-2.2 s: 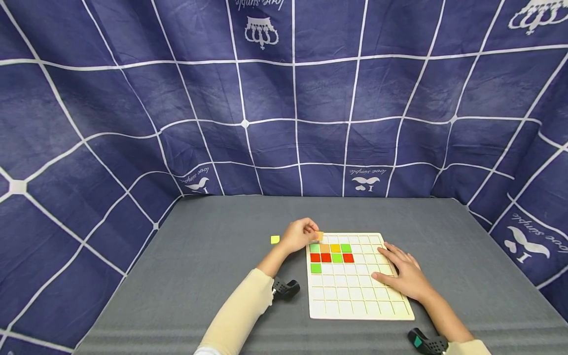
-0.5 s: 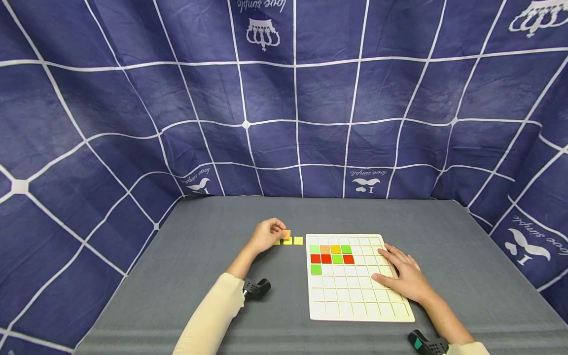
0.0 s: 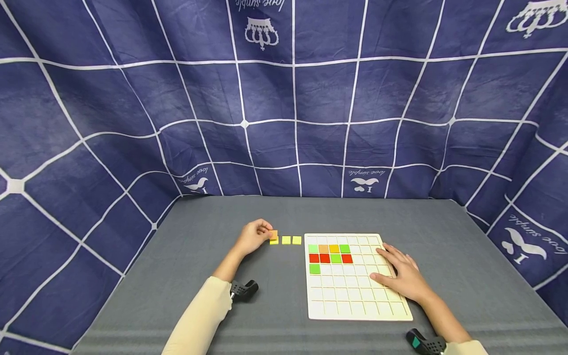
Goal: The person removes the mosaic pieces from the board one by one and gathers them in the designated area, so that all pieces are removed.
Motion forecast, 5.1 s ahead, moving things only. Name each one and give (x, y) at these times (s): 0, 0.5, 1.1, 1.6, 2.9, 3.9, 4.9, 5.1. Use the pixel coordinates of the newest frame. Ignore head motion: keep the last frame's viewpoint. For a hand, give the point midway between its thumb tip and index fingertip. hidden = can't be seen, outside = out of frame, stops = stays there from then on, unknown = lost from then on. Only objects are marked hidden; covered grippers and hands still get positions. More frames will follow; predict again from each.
light orange square tile: (273, 235) (267, 235) (261, 239) (261, 240) hidden hidden (261, 240) (261, 240)
left hand: (267, 234) (261, 235) (254, 238) (255, 239) (268, 236) (288, 235) (307, 243) (310, 246)

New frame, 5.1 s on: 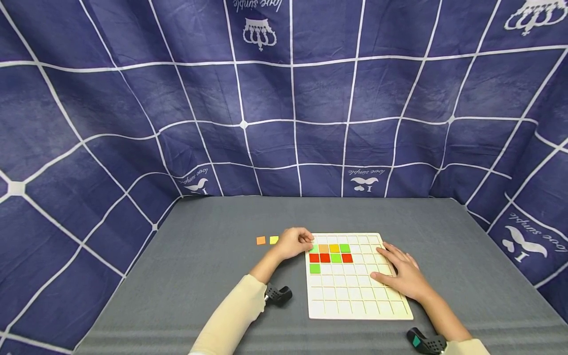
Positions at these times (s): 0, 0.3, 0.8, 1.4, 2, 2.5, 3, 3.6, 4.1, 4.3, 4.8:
pale green square tile: (314, 248) (314, 248) (314, 247) (314, 247) (315, 247) (310, 246) (305, 247) (300, 250) stops
left hand: (310, 246) (313, 250) (314, 250) (314, 250) (313, 248) (309, 246) (303, 246) (298, 249) (296, 250) (297, 250) (303, 248)

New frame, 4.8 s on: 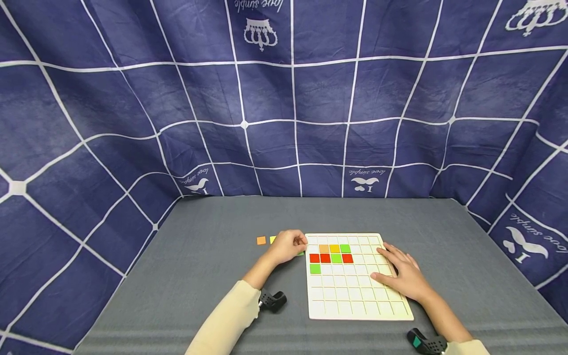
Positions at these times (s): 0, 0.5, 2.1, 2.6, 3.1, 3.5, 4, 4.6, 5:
light orange square tile: (324, 248) (324, 248) (325, 248) (325, 248) (325, 247) (320, 247) (315, 246) (308, 246) (303, 246)
left hand: (304, 249) (309, 249) (325, 251) (325, 249) (325, 248) (320, 246) (315, 246) (308, 246) (303, 246)

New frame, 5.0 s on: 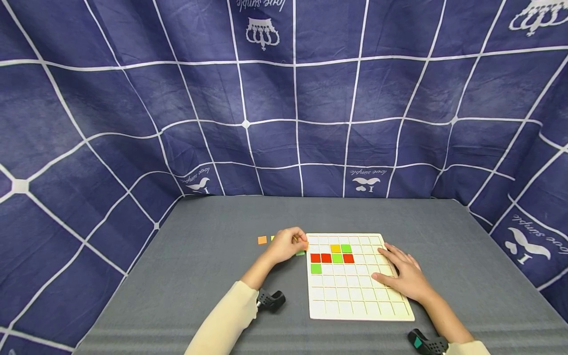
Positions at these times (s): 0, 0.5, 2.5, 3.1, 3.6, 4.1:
light orange square tile: (304, 246) (298, 246) (288, 253) hidden hidden hidden
left hand: (304, 246) (297, 245) (289, 248) (296, 247) (308, 246) (319, 246)

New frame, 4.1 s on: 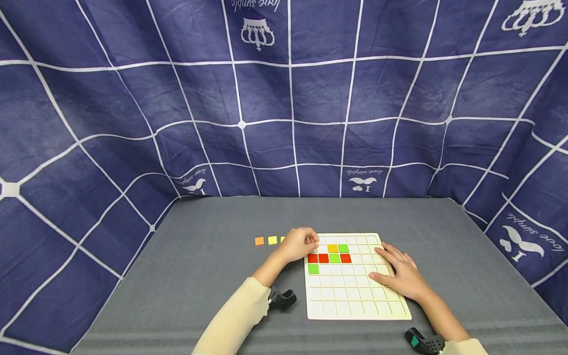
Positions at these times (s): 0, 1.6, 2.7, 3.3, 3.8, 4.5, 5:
amber square tile: (332, 248) (333, 248) (333, 247) (320, 248) (315, 249) (303, 249) (293, 246)
left hand: (316, 247) (333, 252) (332, 247) (320, 248) (312, 249) (300, 248) (290, 246)

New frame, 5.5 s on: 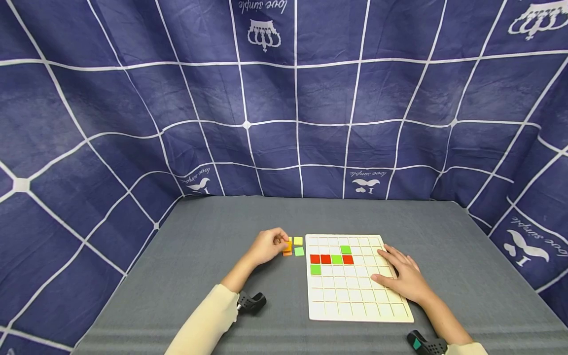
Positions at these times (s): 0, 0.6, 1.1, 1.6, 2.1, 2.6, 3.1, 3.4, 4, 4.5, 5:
amber square tile: (288, 247) (278, 247) (275, 251) stops
left hand: (284, 246) (275, 247) (271, 250) (272, 249) (277, 247) (288, 248) (298, 248) (307, 248) (318, 248) (334, 249) (344, 250)

